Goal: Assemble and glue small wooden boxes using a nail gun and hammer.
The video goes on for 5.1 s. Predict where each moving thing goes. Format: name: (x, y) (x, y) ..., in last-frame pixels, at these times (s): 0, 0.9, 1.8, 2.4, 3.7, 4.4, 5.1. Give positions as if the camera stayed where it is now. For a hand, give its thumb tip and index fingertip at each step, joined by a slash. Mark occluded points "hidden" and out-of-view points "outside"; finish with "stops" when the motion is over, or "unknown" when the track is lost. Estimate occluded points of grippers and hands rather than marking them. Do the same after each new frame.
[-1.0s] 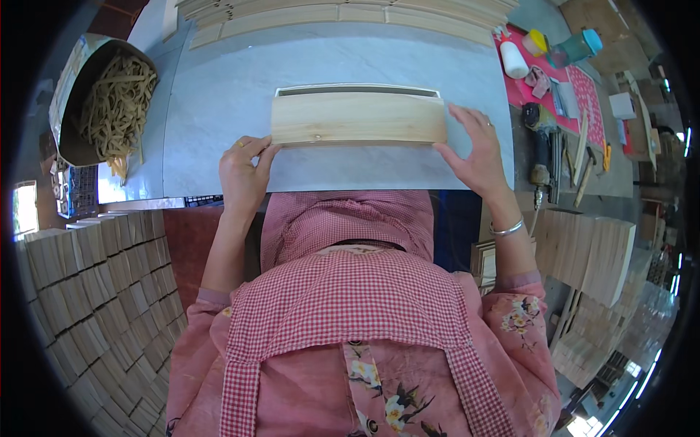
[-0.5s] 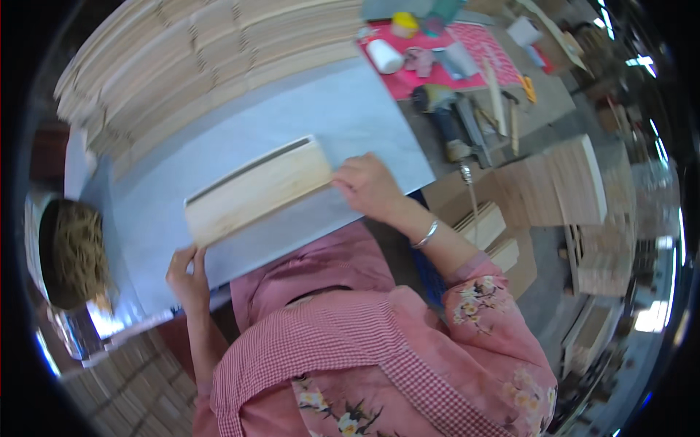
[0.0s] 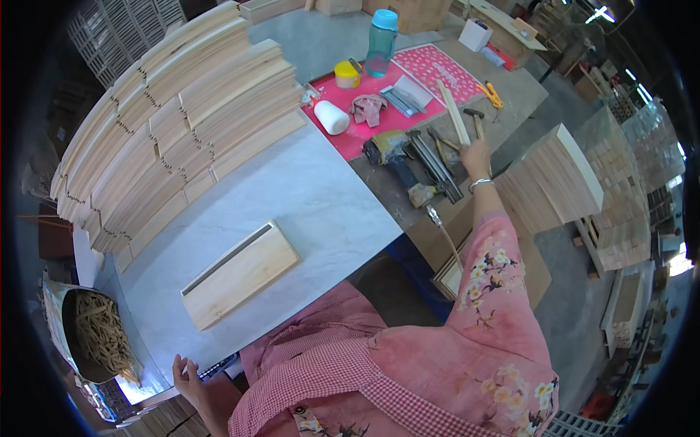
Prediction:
thin narrow wooden strip: (455, 114) (214, 264) (220, 253) (221, 254) (220, 259) (218, 260) (222, 254)
left hand: (188, 361)/(177, 352) (182, 297)/(178, 284) (184, 285)/(183, 278) (184, 282)/(187, 278) (186, 302)/(188, 294) (280, 278)/(260, 258) (279, 274)/(259, 258)
right hand: (466, 144)/(471, 143) (278, 219)/(272, 214) (281, 209)/(275, 207) (281, 202)/(279, 201) (292, 223)/(290, 218) (285, 233)/(283, 222) (302, 242)/(300, 235)

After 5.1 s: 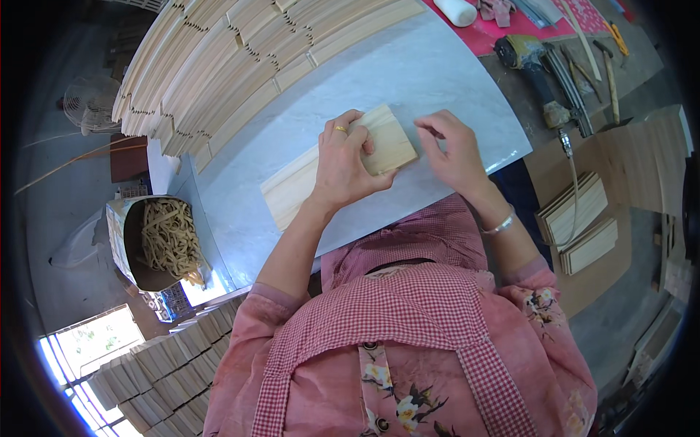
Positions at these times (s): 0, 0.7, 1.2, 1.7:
right hand: (421, 140)/(419, 131) (421, 162)/(423, 164) (402, 139)/(402, 115) (421, 181)/(417, 153)

